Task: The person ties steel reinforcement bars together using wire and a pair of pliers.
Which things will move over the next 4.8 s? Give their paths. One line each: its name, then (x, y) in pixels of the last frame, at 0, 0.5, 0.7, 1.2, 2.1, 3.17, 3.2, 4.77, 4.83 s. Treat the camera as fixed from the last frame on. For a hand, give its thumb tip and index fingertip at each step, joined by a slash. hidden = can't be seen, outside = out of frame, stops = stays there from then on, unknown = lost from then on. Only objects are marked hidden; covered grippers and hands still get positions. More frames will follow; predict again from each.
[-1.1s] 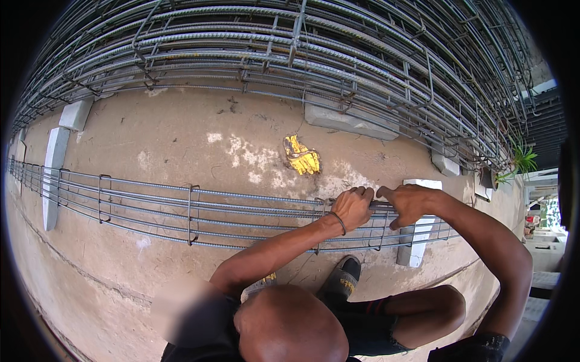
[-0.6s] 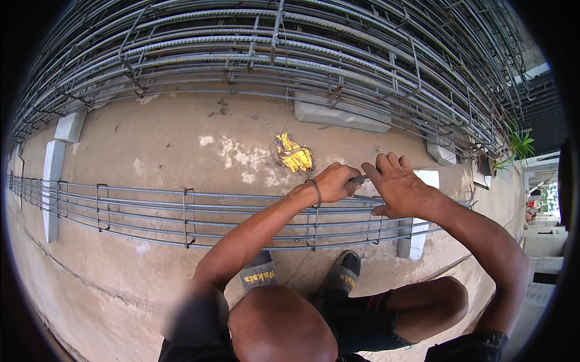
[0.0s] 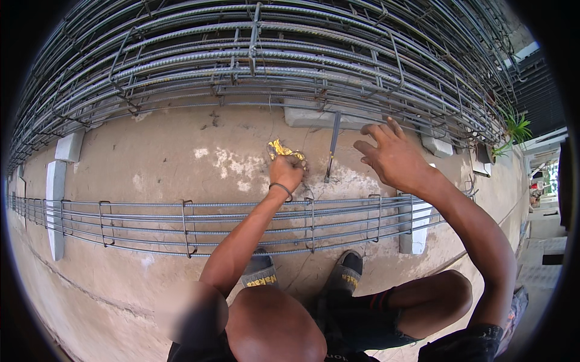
thin piece of tie wire: hidden (373, 163) (382, 155) (327, 183) (288, 190) (318, 172) (311, 170) (334, 181) (298, 196)
left hand: (302, 167)/(303, 168) (349, 191)/(344, 191) (304, 169)/(301, 169) (328, 184)/(320, 192) (300, 198)/(297, 207) (318, 166)/(317, 174) (312, 168)/(312, 176) unknown
right hand: (369, 162)/(362, 145) (405, 138)/(399, 133) (403, 161)/(400, 158) (324, 201)/(328, 195) (315, 204)/(314, 201) (312, 185)/(313, 184) (309, 187)/(310, 184) (359, 178)/(350, 176) (346, 191)/(345, 189)

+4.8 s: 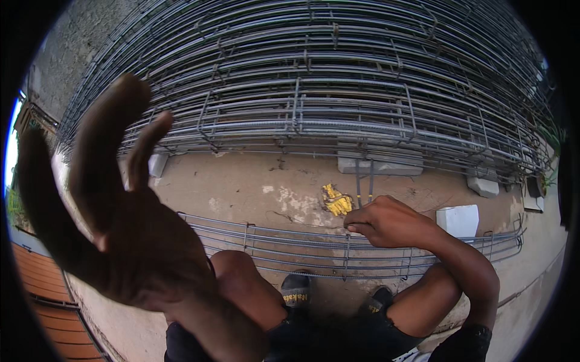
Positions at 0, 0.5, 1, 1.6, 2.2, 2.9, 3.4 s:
thin piece of tie wire: (326, 226) hidden hidden hidden (384, 181) (396, 187) (386, 190)
left hand: (237, 280)/(84, 99) (426, 227)/(423, 90) (452, 214)/(463, 142) (407, 142)/(407, 122) (363, 178)/(364, 178) (376, 191)/(378, 185) (376, 195)/(365, 194)
right hand: (362, 226)/(363, 225) (383, 227)/(381, 222) (393, 230)/(390, 225) (393, 213)/(386, 205) (419, 195)/(403, 183) (421, 198)/(411, 189) (415, 201)/(399, 191)

